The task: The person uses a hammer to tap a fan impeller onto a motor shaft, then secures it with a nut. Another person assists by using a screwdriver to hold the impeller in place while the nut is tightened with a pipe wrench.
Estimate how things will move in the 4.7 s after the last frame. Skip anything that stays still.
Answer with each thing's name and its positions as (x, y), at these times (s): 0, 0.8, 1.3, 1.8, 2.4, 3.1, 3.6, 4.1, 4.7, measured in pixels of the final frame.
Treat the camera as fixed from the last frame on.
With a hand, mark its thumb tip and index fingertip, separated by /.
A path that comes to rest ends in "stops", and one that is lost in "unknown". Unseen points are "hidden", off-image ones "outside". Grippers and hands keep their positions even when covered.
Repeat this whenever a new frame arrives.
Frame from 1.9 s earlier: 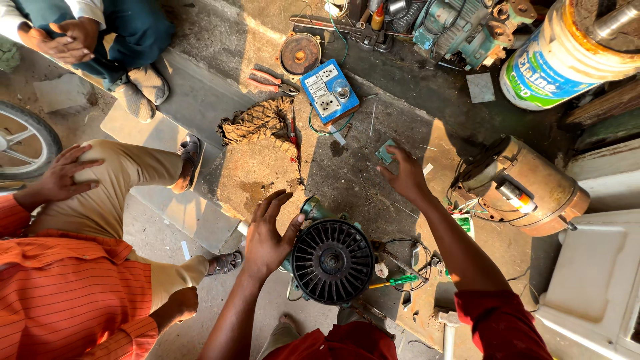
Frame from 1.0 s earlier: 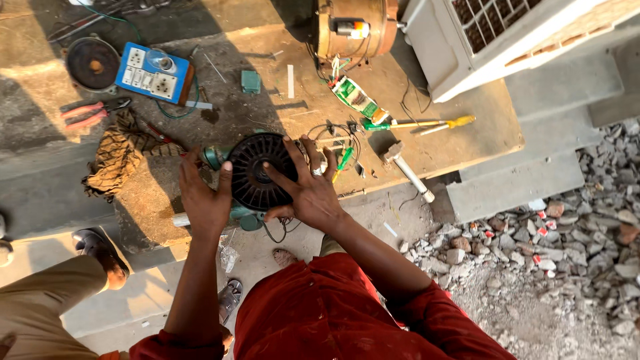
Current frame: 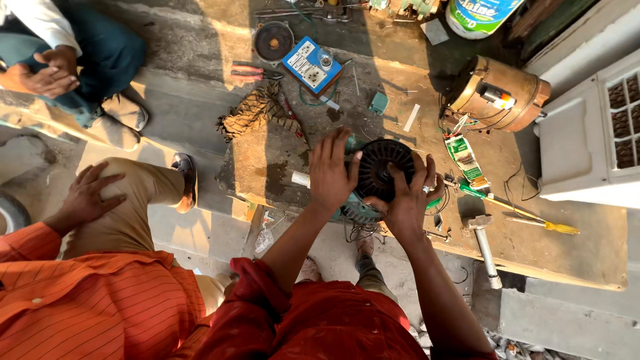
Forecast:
green pump motor with black fan impeller: (378, 177) (378, 171) (383, 175) (382, 176) (377, 175) (376, 179) (371, 179) (371, 173) (363, 165)
brown striped cloth: (255, 110) (255, 110) (271, 91) (313, 16) (328, 128) (322, 120) stops
blue socket test box: (312, 65) (312, 65) (312, 65) (312, 65) (312, 65) (316, 57) (359, 67) stops
round dark metal end cover: (273, 41) (273, 41) (273, 41) (273, 41) (273, 41) (273, 41) (273, 41) (281, 30) (267, 35)
left hand: (356, 150)/(345, 130) (254, 128)/(243, 120) (273, 90)/(265, 78) (283, 47)/(284, 40) (311, 143)/(312, 142) (310, 59)/(296, 50) (305, 76)/(299, 64) (284, 62)/(283, 62) (300, 55)/(297, 50)
right hand: (362, 199)/(392, 167) (375, 174)/(398, 160) (375, 175)/(400, 161) (375, 179)/(395, 168) (369, 178)/(389, 167) (378, 181)/(411, 154) (375, 177)/(411, 155) (372, 168)/(413, 151) (359, 163)/(399, 142)

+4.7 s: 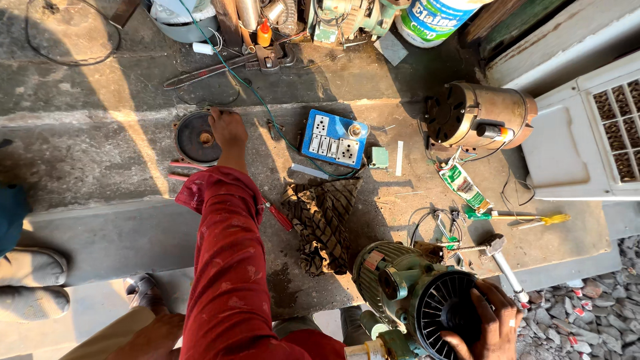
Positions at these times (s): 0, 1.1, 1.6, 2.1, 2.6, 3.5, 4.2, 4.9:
green pump motor with black fan impeller: (428, 305) (438, 289) (438, 289) (438, 289) (438, 289) (431, 291) stops
small metal nut: hidden (502, 340) outside outside (454, 334) (425, 272) (425, 274) hidden
left hand: (238, 121)/(231, 115) (492, 345)/(492, 325) outside outside/(456, 355) (445, 342)/(430, 324) (452, 316)/(411, 296) (450, 316)/(416, 299) (450, 315)/(417, 298)
right hand: (444, 332)/(477, 289) (505, 345)/(513, 337) outside outside (463, 342)/(459, 331) (432, 278)/(421, 265) (436, 273)/(420, 272) (417, 283)/(428, 260)

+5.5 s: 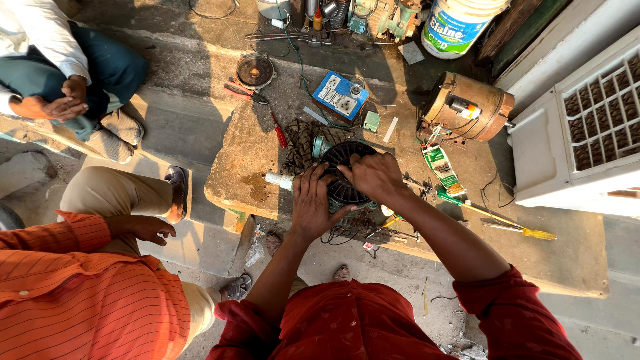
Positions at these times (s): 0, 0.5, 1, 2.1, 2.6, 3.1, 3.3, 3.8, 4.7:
right hand: (339, 168)/(359, 168) (360, 188)/(350, 167) (357, 175)/(356, 165) (354, 177)/(359, 165) (344, 169)/(364, 174) (355, 174)/(361, 164) (355, 172)/(360, 162) (346, 164)/(362, 176) (346, 166)/(362, 167)

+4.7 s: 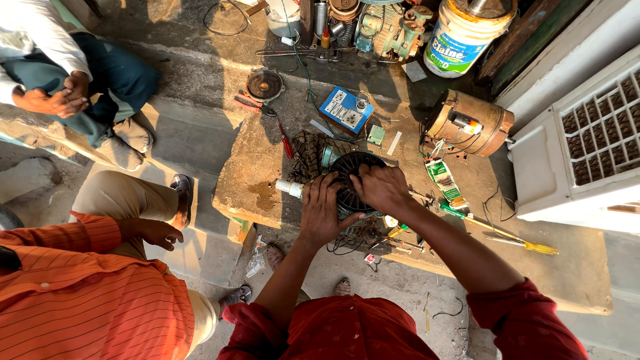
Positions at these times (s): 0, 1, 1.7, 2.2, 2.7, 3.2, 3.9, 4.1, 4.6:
right hand: (351, 179)/(367, 180) (358, 190)/(364, 178) (365, 190)/(360, 180) (349, 193)/(359, 194) (368, 200)/(366, 184) (363, 191)/(368, 180) (361, 191)/(371, 174) (366, 204)/(364, 184) (382, 186)/(381, 171)

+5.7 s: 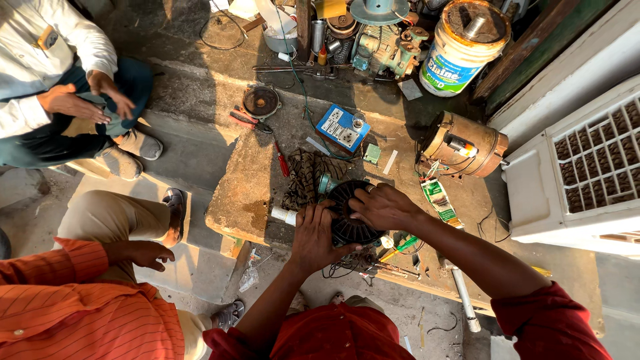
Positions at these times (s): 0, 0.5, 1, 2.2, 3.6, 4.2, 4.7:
green pump motor with black fan impeller: (352, 213) (351, 214) (343, 222) (343, 222) (343, 222) (343, 222) (347, 226)
large pipe wrench: (297, 70) (297, 70) (297, 70) (311, 85) (571, 263) (449, 277) (408, 227)
left hand: (362, 249)/(333, 216) (361, 244)/(330, 215) (356, 151)/(326, 135) (306, 140)/(295, 132) (550, 259)/(538, 218) (386, 286)/(371, 254) (336, 257)/(329, 229)
right hand: (353, 218)/(362, 206) (348, 214)/(359, 210) (345, 152)/(353, 147) (328, 110)/(323, 93) (501, 267)/(498, 241) (422, 271)/(427, 244) (405, 225)/(407, 199)

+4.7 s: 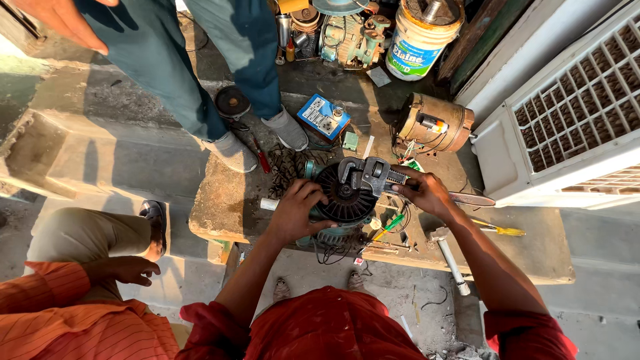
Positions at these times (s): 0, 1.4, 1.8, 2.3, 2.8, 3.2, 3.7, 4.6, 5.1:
green pump motor with black fan impeller: (340, 198) (343, 199) (340, 198) (340, 200) (337, 200) (339, 196) (337, 193) (354, 192) (355, 200)
large pipe wrench: (400, 184) (378, 136) (377, 134) (383, 134) (392, 149) (403, 160) (413, 199) (365, 247) (316, 272)
left hand: (334, 226)/(325, 201) (328, 173)/(316, 169) (331, 179)/(320, 167) (331, 182)/(320, 172) (332, 182)/(320, 175) (345, 203)/(329, 200) (350, 220)/(328, 217) (349, 225)/(344, 217) (341, 222)/(344, 216)
right hand: (393, 190)/(393, 167) (361, 150)/(343, 138) (353, 152)/(339, 140) (358, 157)/(346, 143) (369, 166)/(361, 150) (376, 172)/(370, 152) (390, 197)/(390, 177) (381, 243)/(403, 225) (349, 248)/(358, 238)

